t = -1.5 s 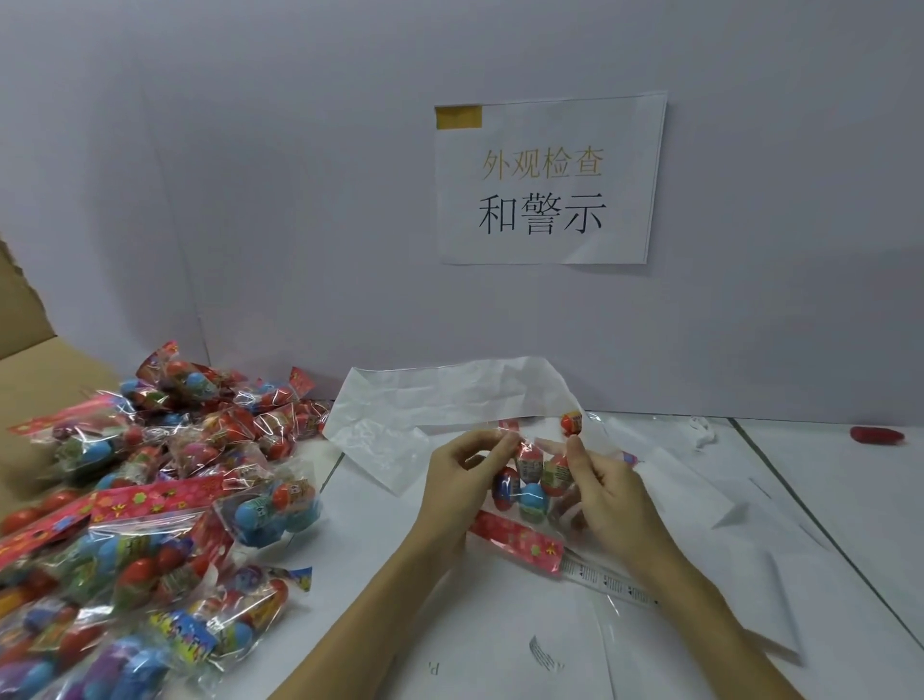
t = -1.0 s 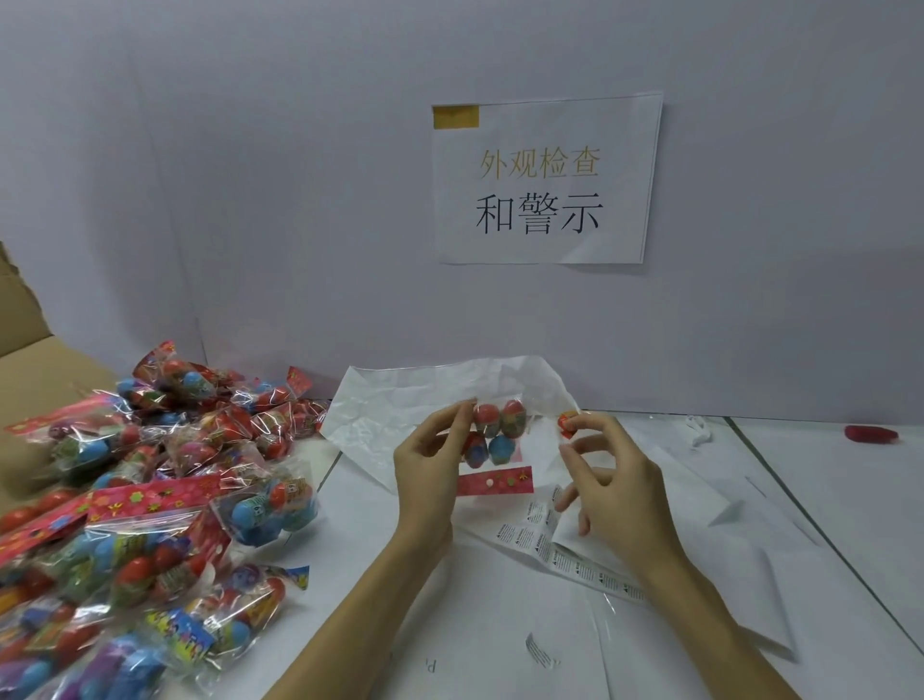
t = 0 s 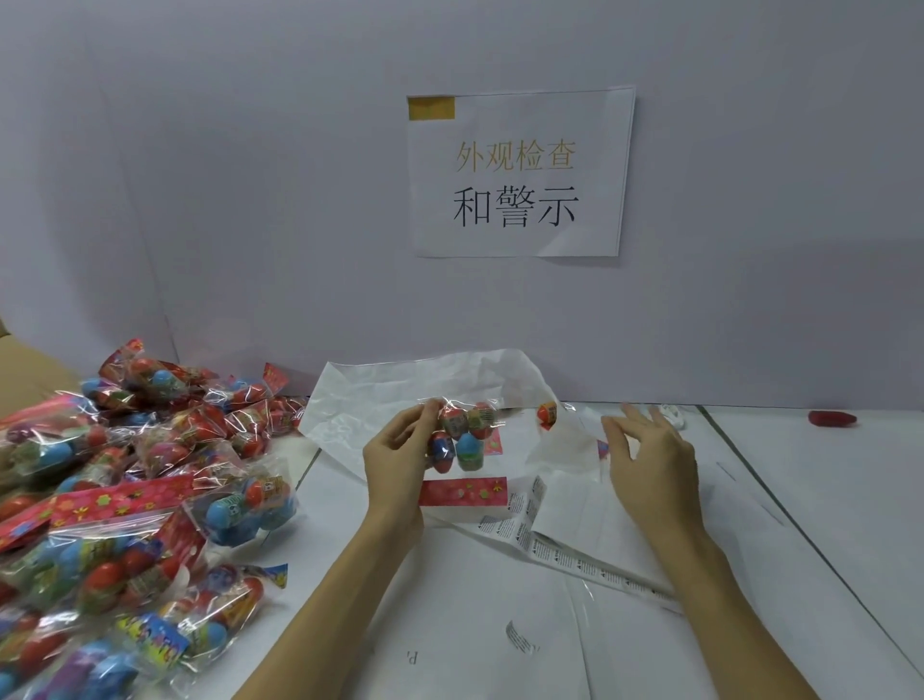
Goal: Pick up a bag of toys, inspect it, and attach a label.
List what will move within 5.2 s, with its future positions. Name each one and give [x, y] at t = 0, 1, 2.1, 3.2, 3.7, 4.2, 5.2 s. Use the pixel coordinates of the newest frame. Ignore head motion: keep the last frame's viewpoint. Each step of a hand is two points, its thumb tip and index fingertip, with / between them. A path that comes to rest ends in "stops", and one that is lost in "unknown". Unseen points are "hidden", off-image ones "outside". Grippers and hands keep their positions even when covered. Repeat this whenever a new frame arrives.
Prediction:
clear bag of toy eggs with red header: [463, 450] [497, 462] [501, 479] [506, 421] [483, 416] [448, 413] [475, 441]
left hand: [431, 401]/[441, 404] [467, 412]/[475, 422] [495, 421]/[499, 424] [471, 404]/[443, 393] [479, 414]/[453, 383] [456, 441]/[475, 448] [496, 479]/[491, 480]
right hand: [610, 426]/[602, 426] [550, 418]/[515, 431] [536, 426]/[509, 448] [519, 447]/[518, 440] [516, 450]/[506, 444] [510, 503]/[510, 476] [520, 494]/[508, 488]

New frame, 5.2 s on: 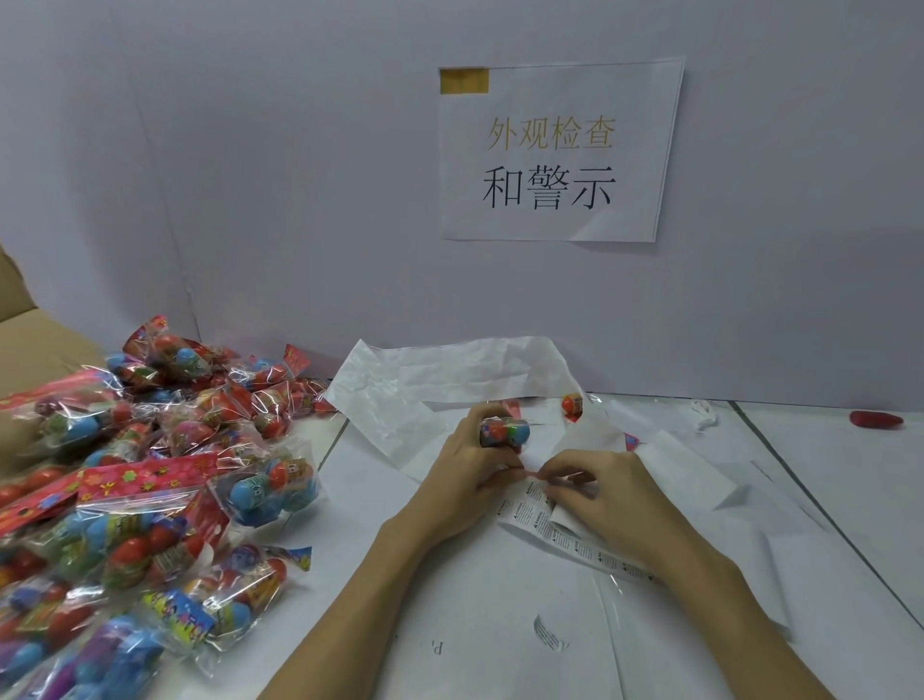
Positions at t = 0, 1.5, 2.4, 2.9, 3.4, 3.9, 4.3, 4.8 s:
clear bag of toy eggs with red header: [501, 430] [500, 432] [495, 425] [479, 407] [506, 409] [511, 412] [510, 412] [515, 418]
small white printed label: hidden hidden hidden [535, 473] [543, 427] [542, 439] [544, 442] [545, 448]
left hand: [522, 470]/[517, 470] [518, 475]/[519, 474] [519, 471]/[517, 472] [510, 444]/[516, 424] [542, 440]/[531, 391] [521, 431]/[526, 386] [544, 431]/[520, 380] [549, 437]/[530, 387]
right hand: [548, 486]/[535, 480] [539, 502]/[530, 481] [534, 495]/[526, 487] [533, 468]/[532, 471] [555, 432]/[557, 420] [555, 440]/[558, 431] [550, 439]/[555, 432] [557, 433]/[580, 412]

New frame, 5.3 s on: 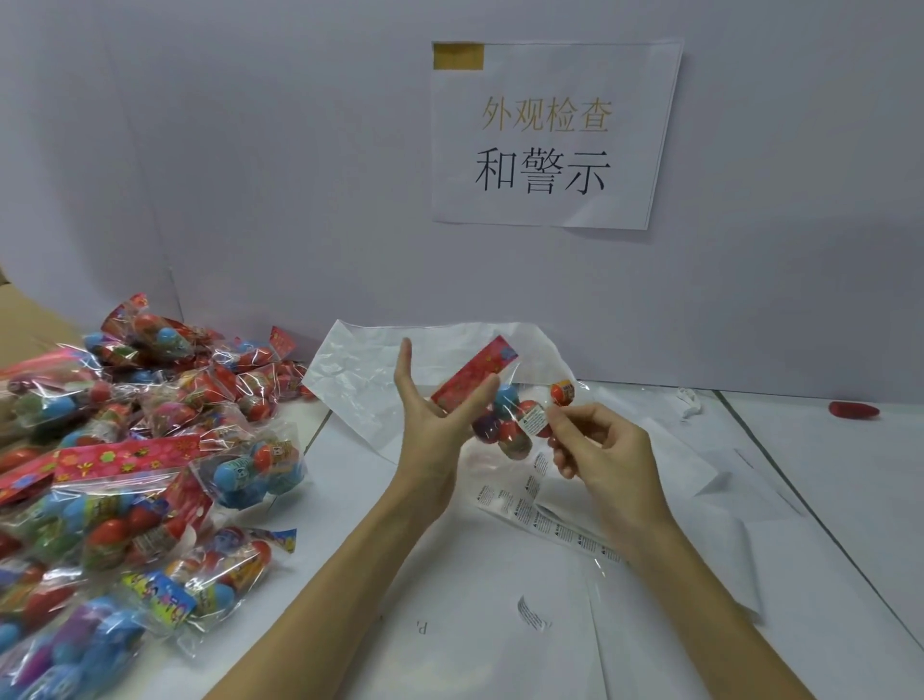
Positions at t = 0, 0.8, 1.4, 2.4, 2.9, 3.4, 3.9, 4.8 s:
clear bag of toy eggs with red header: [498, 404] [542, 436] [542, 394] hidden hidden hidden hidden hidden
clear bag of mostly blue toy eggs with red header: [254, 471] [254, 471] [254, 471] [254, 471] [261, 454] [377, 448] [512, 441] [528, 442]
small white printed label: [534, 420] [526, 475] hidden hidden hidden hidden hidden hidden
left hand: [505, 384]/[428, 337] [533, 423]/[539, 422] [518, 394]/[540, 394] [440, 384]/[434, 385] [350, 396]/[352, 387] [536, 454]/[565, 417] [486, 393]/[492, 385] [535, 451]/[525, 425]
right hand: [549, 410]/[546, 419] [582, 385]/[563, 381] [537, 400]/[533, 397] [720, 364]/[753, 368] [615, 379]/[577, 381] [522, 429]/[498, 431] [527, 423]/[521, 407] [536, 422]/[540, 407]

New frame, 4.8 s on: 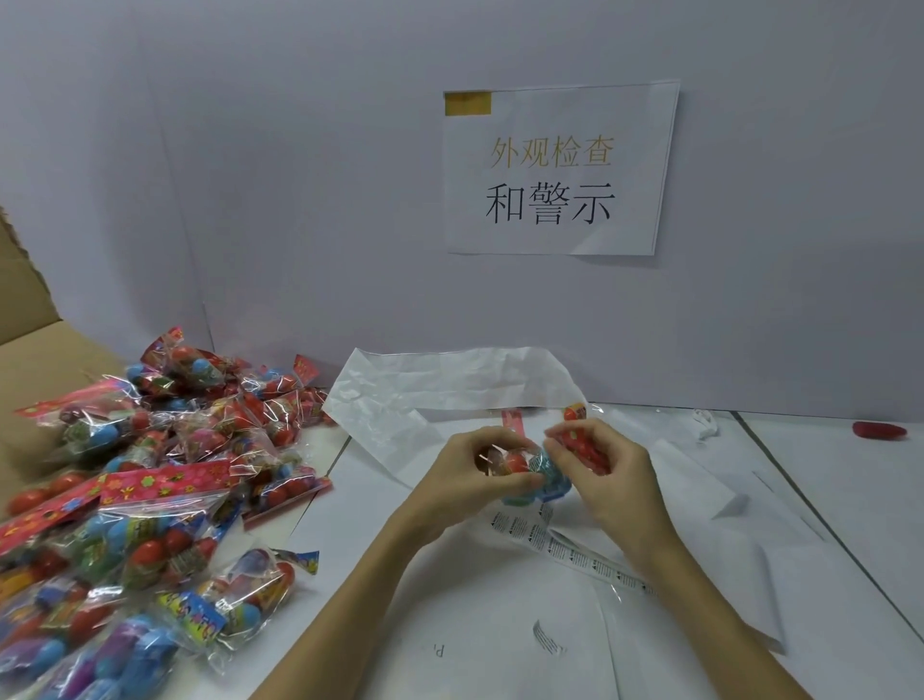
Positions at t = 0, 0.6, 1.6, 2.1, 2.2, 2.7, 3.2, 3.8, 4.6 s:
clear bag of mostly blue toy eggs with red header: [537, 466] [525, 424] [542, 420] [503, 431] [500, 427] [508, 463] [510, 472] [518, 472] [515, 446]
left hand: [547, 474]/[537, 449] [493, 418]/[507, 416] [504, 431]/[503, 414] [496, 411]/[505, 414] [486, 411]/[498, 411] [495, 407]/[492, 417] [488, 404]/[481, 404] [484, 411]/[493, 417] [510, 427]/[516, 421]
right hand: [548, 445]/[551, 431] [559, 441]/[580, 423] [563, 432]/[547, 442] [536, 447]/[541, 436] [556, 435]/[567, 416] [555, 438]/[543, 438] [550, 441]/[536, 433] [535, 455]/[530, 438] [545, 457]/[525, 417]

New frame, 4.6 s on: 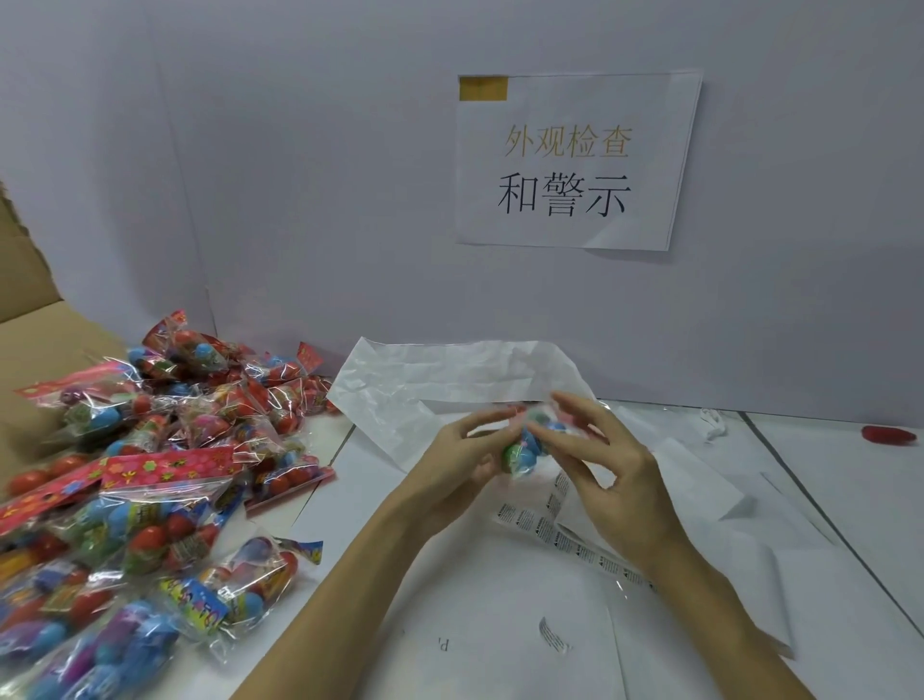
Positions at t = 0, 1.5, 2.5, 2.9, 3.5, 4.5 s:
clear bag of mostly blue toy eggs with red header: [528, 440] [533, 410] [522, 425] [522, 426] [521, 427] [478, 395]
small white printed label: hidden hidden hidden [563, 484] [565, 483] [572, 441]
left hand: [519, 421]/[525, 415] [534, 420]/[517, 403] [529, 470]/[540, 462] [536, 473]/[536, 468] [536, 473]/[536, 469] [505, 416]/[512, 395]
right hand: [555, 453]/[536, 412] [546, 449]/[547, 416] [558, 479]/[547, 461] [579, 476]/[556, 473] [571, 477]/[570, 462] [585, 440]/[582, 427]

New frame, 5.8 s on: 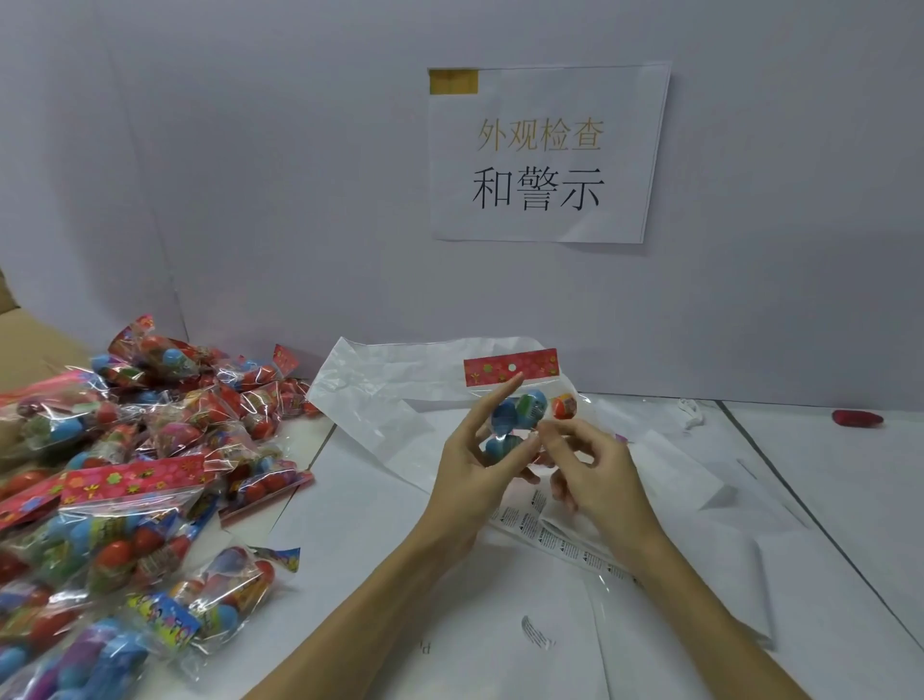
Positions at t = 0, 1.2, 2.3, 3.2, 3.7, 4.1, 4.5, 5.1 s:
clear bag of mostly blue toy eggs with red header: [515, 408] [518, 422] [525, 412] [528, 431] hidden hidden hidden hidden
clear bag of toy eggs with red flowered header: [264, 485] [264, 485] [264, 485] [264, 485] [264, 485] [264, 485] [255, 458] [535, 433]
left hand: [543, 432]/[518, 373] [516, 417]/[513, 408] [482, 409]/[505, 421] [463, 394]/[486, 409] [438, 403]/[456, 413] [323, 463]/[297, 427] [319, 449]/[324, 405] [515, 442]/[504, 386]
right hand: [550, 419]/[535, 428] [544, 425]/[528, 429] [553, 423]/[556, 420] [559, 424]/[533, 428] [680, 383]/[646, 364] [560, 420]/[519, 430] [559, 425]/[521, 431] [560, 415]/[540, 407]

